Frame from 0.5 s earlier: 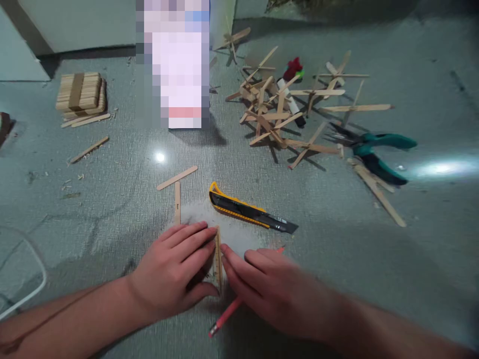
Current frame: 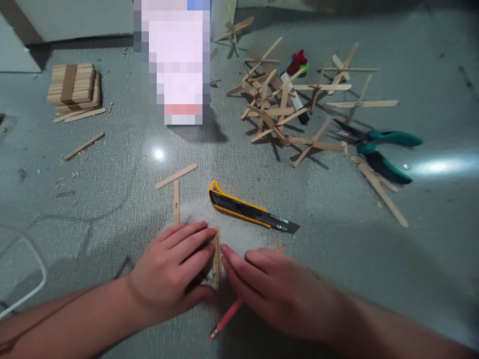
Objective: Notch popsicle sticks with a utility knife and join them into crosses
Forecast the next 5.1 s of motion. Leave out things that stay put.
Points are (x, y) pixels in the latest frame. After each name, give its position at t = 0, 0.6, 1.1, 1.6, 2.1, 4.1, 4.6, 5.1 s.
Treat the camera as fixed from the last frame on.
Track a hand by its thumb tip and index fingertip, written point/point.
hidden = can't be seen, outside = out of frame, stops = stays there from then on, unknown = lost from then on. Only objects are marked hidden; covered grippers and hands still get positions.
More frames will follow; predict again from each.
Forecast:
red pencil: (244, 297) (244, 296) (245, 296) (259, 308) (248, 298) hidden (330, 304) (329, 304)
right hand: (239, 279)/(225, 267) (238, 280)/(226, 268) (238, 279)/(226, 267) (244, 285)/(227, 270) (237, 282)/(226, 270) (333, 358)/(271, 315) (243, 265)/(248, 274) (240, 261)/(254, 276)

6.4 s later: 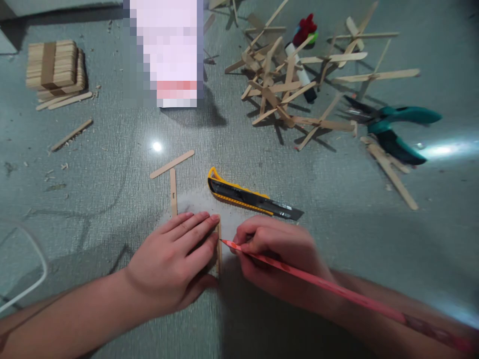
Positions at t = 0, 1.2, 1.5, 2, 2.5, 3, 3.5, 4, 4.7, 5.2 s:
red pencil: (333, 288) (336, 286) (280, 303) (273, 303) (277, 303) (279, 302) (341, 283) (343, 283) (337, 288) (338, 288)
right hand: (241, 250)/(252, 263) (242, 249)/(250, 261) (243, 263)/(227, 259) (237, 265)/(221, 254) (239, 266)/(224, 255) (240, 264)/(228, 257) (255, 247)/(249, 255) (240, 249)/(251, 267) (240, 246)/(257, 265) (240, 250)/(259, 267)

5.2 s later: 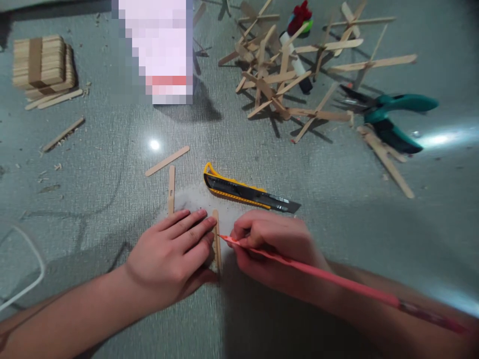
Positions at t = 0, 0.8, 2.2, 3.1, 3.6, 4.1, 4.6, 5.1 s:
red pencil: (333, 278) (331, 272) (336, 272) (338, 273) (305, 309) (256, 296) (264, 295) (267, 289)
left hand: (220, 274)/(214, 238) (221, 275)/(216, 238) (219, 273)/(214, 240) (220, 275)/(212, 244) (221, 276)/(207, 249) (221, 269)/(205, 241) (208, 267)/(210, 253) (212, 258)/(220, 245)
right hand: (237, 244)/(256, 261) (238, 241)/(256, 258) (240, 243)/(254, 259) (242, 246)/(249, 259) (246, 257)/(235, 262) (236, 257)/(213, 242) (237, 252)/(216, 246) (239, 251)/(223, 247)

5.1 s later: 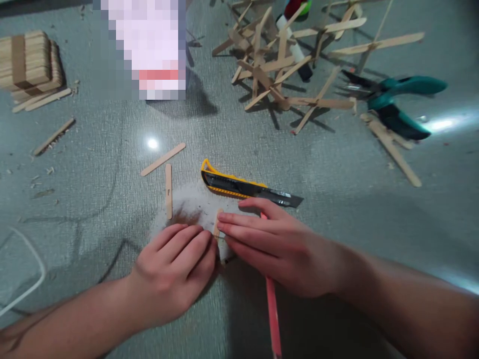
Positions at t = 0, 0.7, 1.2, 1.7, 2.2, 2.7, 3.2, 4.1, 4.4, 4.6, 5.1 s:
red pencil: (271, 289) (272, 285) (273, 285) (268, 284) (270, 286) (271, 286) (272, 286) (271, 286) (270, 286) (270, 286) (301, 305)
left hand: (213, 258)/(220, 245) (213, 261)/(222, 240) (211, 256)/(223, 242) (213, 258)/(219, 244) (212, 264)/(218, 249) (210, 263)/(216, 247) (210, 263)/(216, 247) (210, 263)/(218, 247) (212, 266)/(222, 244) (210, 268)/(224, 244) (213, 271)/(222, 251)
right hand: (240, 250)/(224, 247) (241, 249)/(229, 249) (242, 249)/(229, 253) (245, 248)/(233, 249) (245, 252)/(233, 250) (248, 251)/(234, 251) (249, 250)/(232, 250) (248, 252)/(232, 251) (247, 250)/(232, 251) (247, 251)/(232, 254) (259, 259)/(230, 254)

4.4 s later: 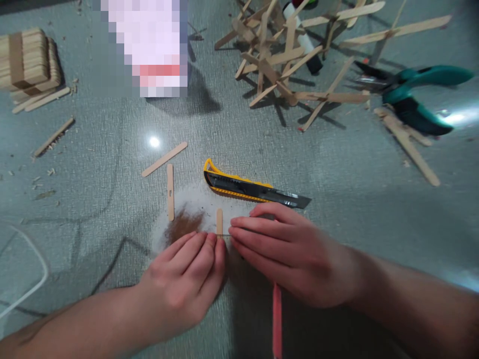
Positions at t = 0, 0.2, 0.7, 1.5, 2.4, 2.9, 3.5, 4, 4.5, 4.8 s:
red pencil: (277, 293) (277, 293) (312, 317) (337, 267) (338, 271) (339, 271) (338, 274) (333, 276) (335, 271) (334, 270)
left hand: (215, 270)/(225, 247) (214, 272)/(227, 247) (216, 275)/(226, 254) (215, 271)/(224, 253) (216, 269)/(226, 251) (216, 270)/(224, 253) (217, 271)/(224, 253) (217, 268)/(225, 250) (213, 279)/(222, 256) (217, 282)/(222, 257)
right hand: (252, 255)/(236, 255) (252, 256)/(236, 258) (265, 266)/(234, 259) (237, 240)/(253, 252) (238, 241)/(260, 255) (237, 241)/(258, 253) (237, 242)/(261, 255) (237, 237)/(240, 247) (234, 232)/(233, 240) (234, 231)/(232, 240)

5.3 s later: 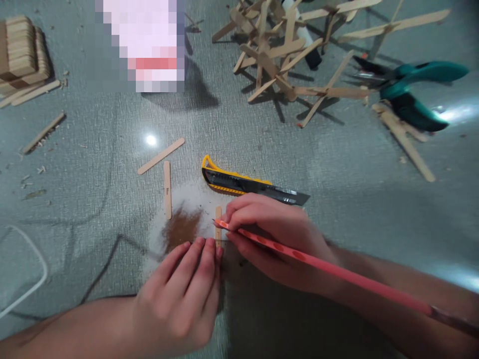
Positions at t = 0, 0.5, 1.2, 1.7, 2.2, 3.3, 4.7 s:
red pencil: (335, 270) (337, 272) (268, 284) (262, 277) (261, 277) (258, 274) (331, 260)
left hand: (213, 283)/(222, 257) (213, 277)/(223, 255) (212, 261)/(220, 253) (210, 264)/(217, 252) (211, 268)/(217, 249) (210, 264)/(215, 252) (216, 262)/(221, 255)
right hand: (234, 233)/(231, 239) (235, 236)/(232, 245) (247, 256)/(232, 252) (237, 257)/(232, 256) (232, 258)/(229, 251) (238, 255)/(232, 249) (262, 234)/(245, 254)

